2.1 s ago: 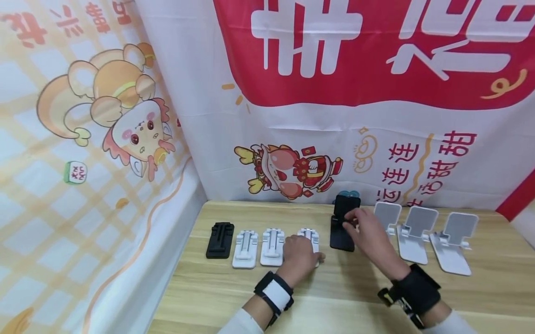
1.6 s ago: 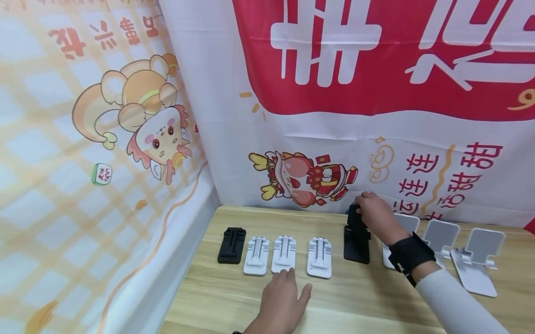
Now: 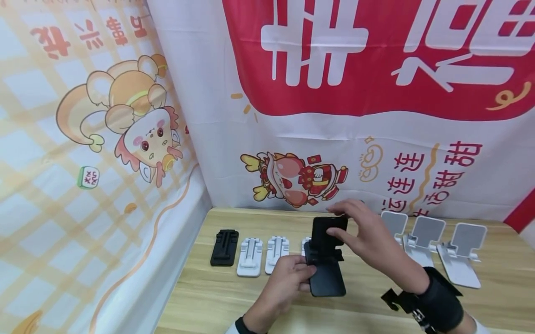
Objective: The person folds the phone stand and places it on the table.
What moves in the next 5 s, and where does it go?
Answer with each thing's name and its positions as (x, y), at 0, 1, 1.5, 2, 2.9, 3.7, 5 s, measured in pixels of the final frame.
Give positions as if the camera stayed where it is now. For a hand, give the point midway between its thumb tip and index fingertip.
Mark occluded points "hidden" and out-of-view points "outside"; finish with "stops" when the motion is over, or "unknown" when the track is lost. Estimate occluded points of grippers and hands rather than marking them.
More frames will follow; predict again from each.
black folding phone stand: (326, 256) (323, 261) (312, 258) (296, 246) (293, 244) (302, 251) (302, 251)
left hand: (312, 264) (309, 264) (299, 259) (285, 244) (280, 241) (286, 246) (295, 254)
right hand: (321, 223) (314, 230) (310, 228) (294, 256) (296, 255) (306, 243) (303, 255)

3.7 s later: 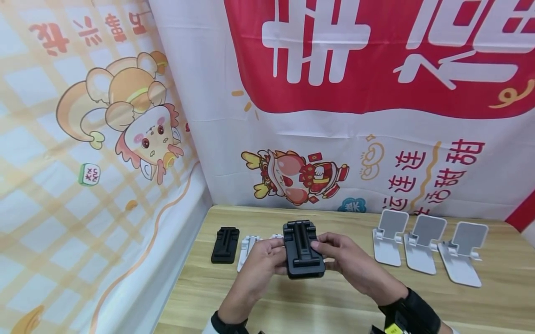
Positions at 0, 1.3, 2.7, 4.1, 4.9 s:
black folding phone stand: (303, 249) (303, 248) (202, 289) (200, 296) (200, 296)
white folding phone stand: (390, 238) (390, 238) (386, 238) (355, 240) (316, 271)
left hand: (286, 243) (295, 252) (198, 298) (279, 258) (309, 269)
right hand: (306, 241) (303, 252) (381, 212) (354, 211) (307, 233)

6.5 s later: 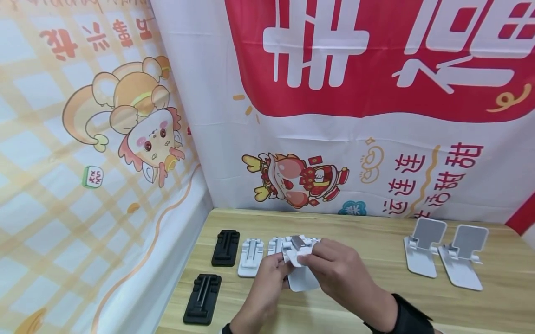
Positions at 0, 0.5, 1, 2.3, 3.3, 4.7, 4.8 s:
white folding phone stand: (301, 263) (294, 260) (297, 262) (305, 268) (307, 266) (243, 295) (243, 296)
left hand: (292, 256) (287, 255) (286, 254) (290, 260) (299, 265) (239, 301) (239, 301)
right hand: (296, 263) (288, 281) (304, 251) (309, 263) (299, 269) (414, 218) (414, 218)

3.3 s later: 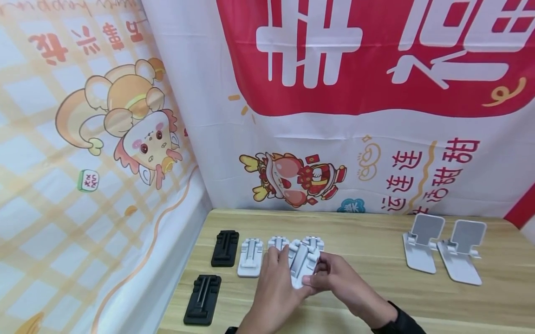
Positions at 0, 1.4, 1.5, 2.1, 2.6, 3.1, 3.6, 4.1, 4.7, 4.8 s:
white folding phone stand: (303, 264) (242, 295) (242, 296) (234, 299) stops
white folding phone stand: (423, 243) (419, 243) (419, 244) (390, 243) (327, 279) (320, 278) (320, 279) (317, 276) (307, 277) (303, 273)
left hand: (297, 264) (239, 301) (239, 301) (269, 273) (315, 280) (312, 282) (312, 279) (309, 277) (297, 271) (294, 267)
right hand: (298, 268) (412, 215) (412, 214) (388, 218) (327, 248) (313, 249) (308, 256) (309, 249) (312, 258) (309, 266)

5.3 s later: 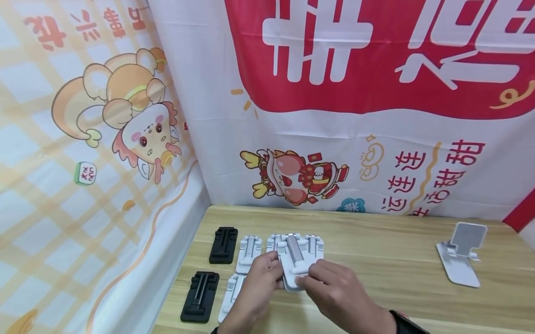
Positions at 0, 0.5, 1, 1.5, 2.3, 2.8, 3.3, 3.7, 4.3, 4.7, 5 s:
white folding phone stand: (295, 261) (294, 266) (301, 269) (303, 269) (308, 275) (309, 273) (279, 281) (268, 286) (268, 292) (268, 295) (269, 298)
white folding phone stand: (461, 253) (461, 253) (461, 253) (461, 253) (461, 253) (461, 253) (461, 253) (461, 253) (454, 256) (455, 256) (425, 252)
left hand: (284, 256) (288, 258) (293, 260) (292, 259) (294, 260) (298, 270) (270, 280) (265, 288) (266, 292) (266, 293) (270, 287)
right hand: (292, 286) (309, 250) (308, 258) (308, 258) (310, 266) (305, 270) (357, 248) (436, 223) (462, 229) (459, 227) (430, 221)

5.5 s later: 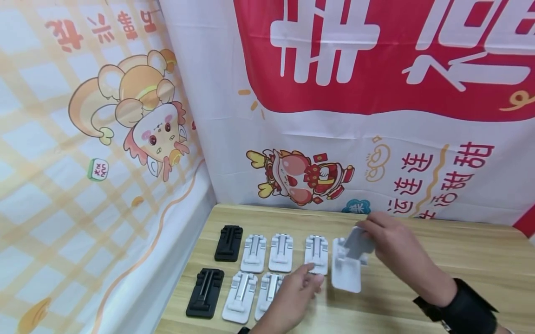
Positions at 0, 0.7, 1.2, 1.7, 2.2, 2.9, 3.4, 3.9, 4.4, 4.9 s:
white folding phone stand: (349, 259) (330, 279) (328, 272) (329, 277) (319, 276) (297, 257) (304, 262) (309, 267) (311, 268) (314, 272)
left hand: (314, 268) (323, 287) (321, 283) (322, 286) (313, 282) (291, 258) (295, 263) (299, 266) (303, 266) (304, 269)
right hand: (360, 234) (328, 248) (321, 250) (325, 251) (322, 248) (292, 283) (314, 252) (314, 258) (315, 262) (317, 267)

